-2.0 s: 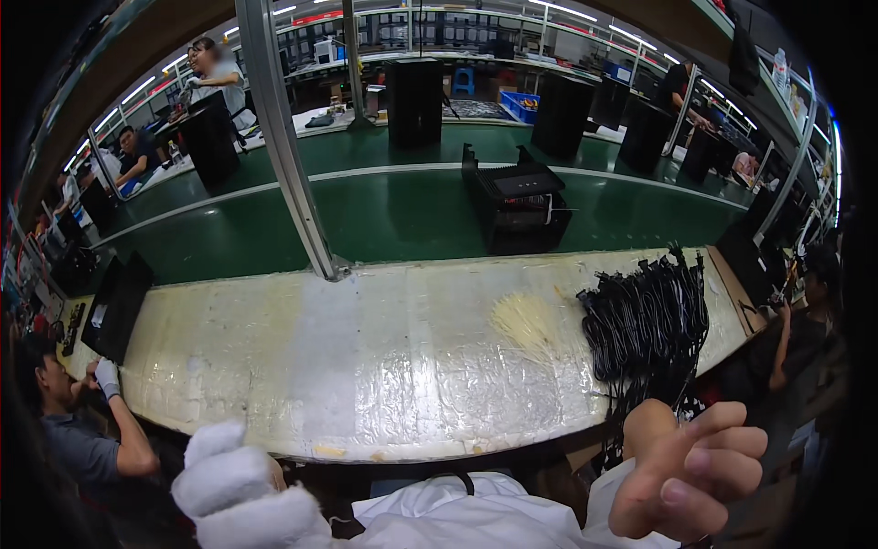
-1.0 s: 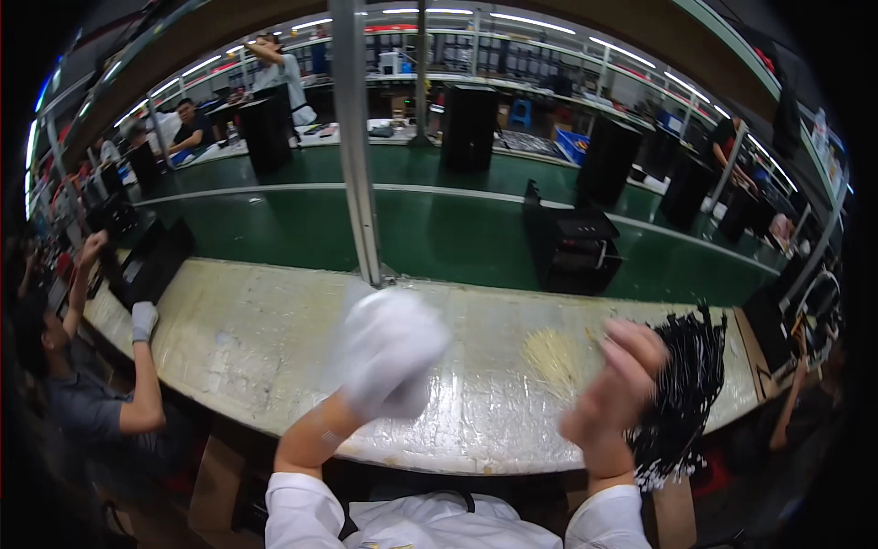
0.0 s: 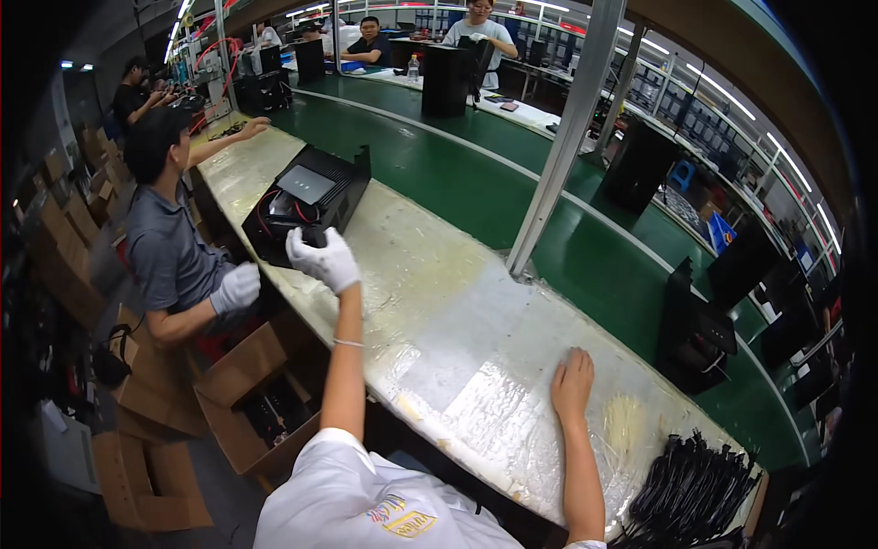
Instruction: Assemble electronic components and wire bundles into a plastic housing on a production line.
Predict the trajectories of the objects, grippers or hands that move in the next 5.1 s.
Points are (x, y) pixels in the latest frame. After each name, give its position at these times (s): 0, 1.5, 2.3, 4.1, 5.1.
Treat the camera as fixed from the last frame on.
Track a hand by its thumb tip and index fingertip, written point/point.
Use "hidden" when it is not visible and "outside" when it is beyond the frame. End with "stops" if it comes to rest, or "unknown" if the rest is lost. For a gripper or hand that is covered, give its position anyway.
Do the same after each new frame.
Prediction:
black plastic housing: (307, 209) (527, 400) (576, 365) stops
black ribbed cover with circuit board: (310, 180) (562, 408) (609, 338) (609, 338) (479, 463)
left hand: (337, 227)/(314, 227) (525, 390)/(526, 349) (140, 299)/(154, 284) (578, 336)/(587, 282) (423, 487)/(449, 455)
right hand: (564, 367)/(574, 350) (520, 490)/(542, 459) unknown

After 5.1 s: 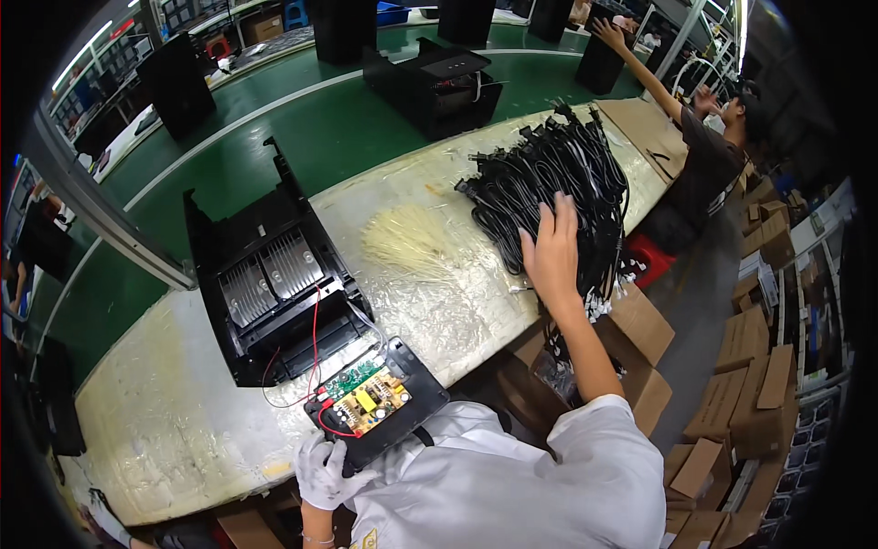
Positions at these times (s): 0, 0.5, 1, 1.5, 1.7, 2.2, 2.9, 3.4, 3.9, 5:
bundled black power cord: hidden (459, 224) (200, 243) (243, 213) (268, 227) (294, 214) (264, 250) stops
translucent cable tie: hidden hidden hidden hidden hidden hidden hidden (396, 259) (392, 307) (373, 333)
left hand: (378, 475)/(344, 444) (368, 406)/(353, 360) (154, 219)/(185, 207) (227, 195)/(245, 203) (247, 197)/(277, 208) (283, 198)/(309, 189) (322, 305)/(314, 293) (327, 332)/(322, 322) (379, 327)/(377, 322) (360, 340)/(358, 337)
right hand: (523, 236)/(536, 215) (499, 260)/(499, 242) (391, 362)/(374, 372) (395, 356)/(391, 353) (401, 369)/(399, 364) (396, 358)/(397, 355) (417, 273)/(411, 267) (406, 270)/(402, 267) (406, 290)/(404, 286) (391, 336)/(384, 331)

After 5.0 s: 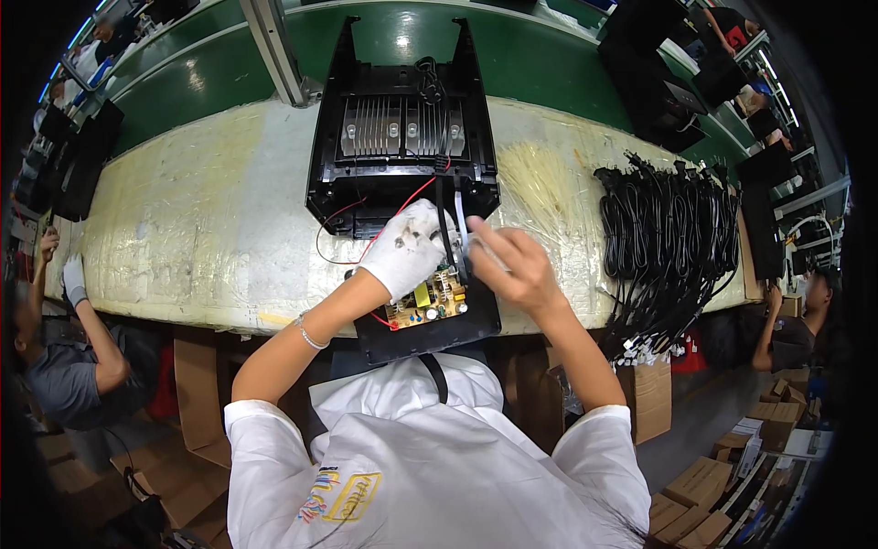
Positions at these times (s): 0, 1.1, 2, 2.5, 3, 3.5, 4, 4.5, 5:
black ribbed cover with circuit board: (427, 309) (427, 309) (427, 309) (427, 309) (427, 309) (427, 309) (434, 298) (454, 316) (462, 297)
translucent cable tie: (462, 242) (481, 237) (486, 237) (495, 236) (472, 234) (466, 236) hidden hidden hidden
left hand: (443, 241)/(442, 238) (448, 257)/(478, 232) (463, 249)/(482, 235) (475, 241)/(481, 229) (469, 231)/(439, 223) (456, 250)/(436, 222) (376, 360)/(385, 340) (407, 367)/(401, 335) (409, 307)/(388, 273)
right hand: (479, 255)/(479, 244) (491, 244)/(492, 236) (490, 243)/(495, 239) (507, 237)/(509, 238) (476, 244)/(484, 240) (491, 244)/(498, 239) (439, 266)/(423, 254) (389, 248)/(391, 242) (423, 245)/(405, 231)

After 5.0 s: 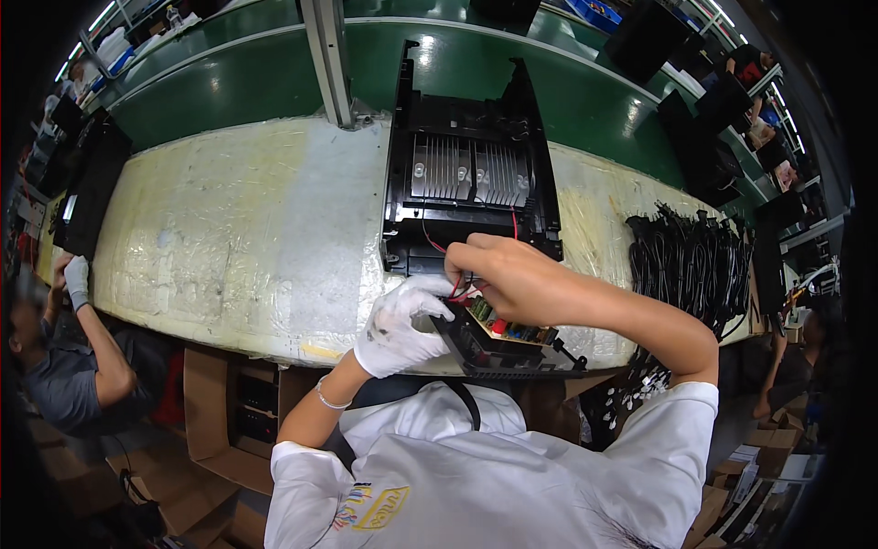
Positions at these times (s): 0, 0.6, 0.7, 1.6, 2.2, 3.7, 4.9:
black plastic housing: (471, 176) (471, 176) (471, 176) (471, 176) (471, 176) (483, 89) (549, 85)
black ribbed cover with circuit board: (508, 338) (507, 342) (505, 343) (499, 338) (499, 333) (491, 56) (558, 55)
left hand: (461, 347)/(443, 315) (445, 324)/(448, 302) (443, 325)/(445, 304) (442, 321)/(439, 295) (439, 325)/(442, 296) (478, 59)/(460, 37) (442, 155)/(426, 128)
right hand: (482, 291)/(467, 276) (496, 305)/(479, 299) (495, 301)/(477, 293) (471, 293)/(458, 281) (478, 296)/(483, 259) (531, 123)/(536, 102) (450, 170)/(450, 154)

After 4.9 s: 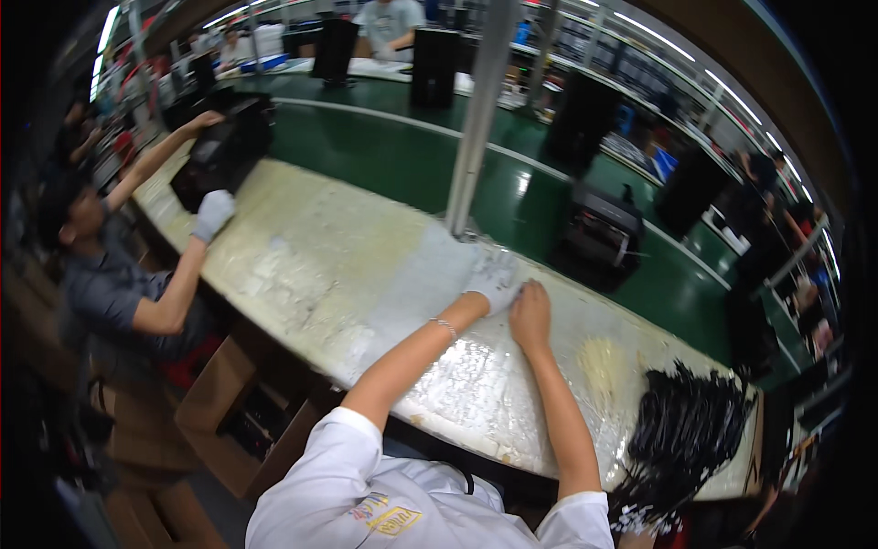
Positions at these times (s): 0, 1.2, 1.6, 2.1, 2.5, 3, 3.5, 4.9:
black plastic housing: (222, 154) (285, 253) (429, 357) (522, 331) (540, 321) stops
black ribbed cover with circuit board: hidden (274, 211) (446, 347) (545, 296) (557, 295) (494, 434) (479, 429) (497, 428)
left hand: (516, 284)/(510, 258) (217, 247)/(206, 234) (405, 325)/(391, 295) (515, 256)/(500, 235) (530, 263)/(522, 238) (423, 444)/(437, 437) (414, 466)/(430, 418) (602, 252)/(611, 258)
right hand: (518, 298)/(522, 285) (329, 285)/(334, 260) (484, 439)/(497, 396) (570, 363)/(584, 324) (587, 340)/(588, 318) (540, 458)/(544, 437) (660, 419)/(673, 418) (528, 426)/(529, 423)

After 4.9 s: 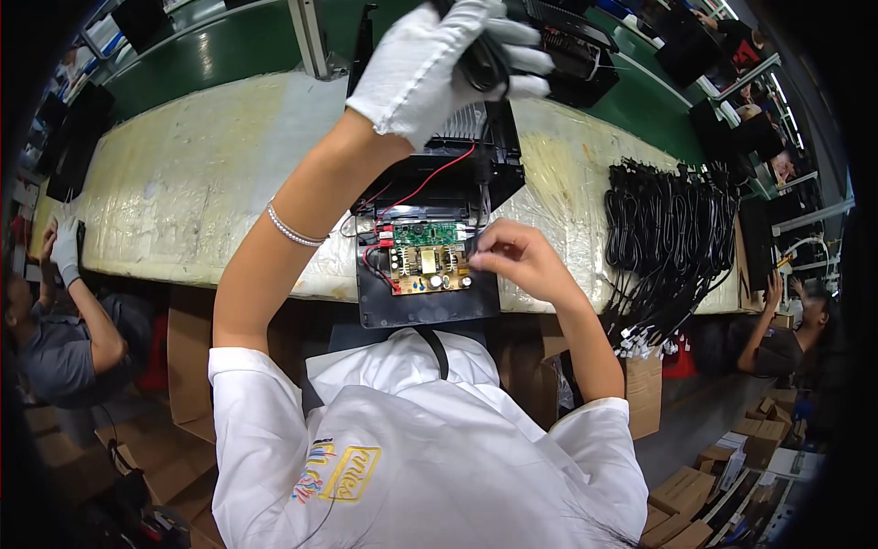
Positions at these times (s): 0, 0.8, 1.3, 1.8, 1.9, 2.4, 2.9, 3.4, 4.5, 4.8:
bundled black power cord: (480, 58) (524, 120) (467, 80) stops
translucent cable tie: hidden hidden hidden (524, 211) (506, 215) (480, 214) (461, 213) (489, 221) (494, 222) (501, 220)
left hand: outside/(504, 5) (555, 49)/(570, 76) (469, 119)/(462, 91) (446, 218)/(467, 214) (448, 220)/(472, 215) (462, 222)/(460, 218) (450, 220)/(448, 216) (456, 227)/(491, 209) (472, 232)/(494, 219) (474, 222)/(474, 210)
right hand: (477, 259)/(476, 254) (470, 251)/(472, 245) (521, 211)/(520, 204) (528, 206)/(530, 205) (525, 210)/(525, 209) (498, 221)/(497, 216) (478, 232)/(473, 222) (489, 231)/(495, 222) (496, 234)/(501, 223) (520, 228)/(522, 222)

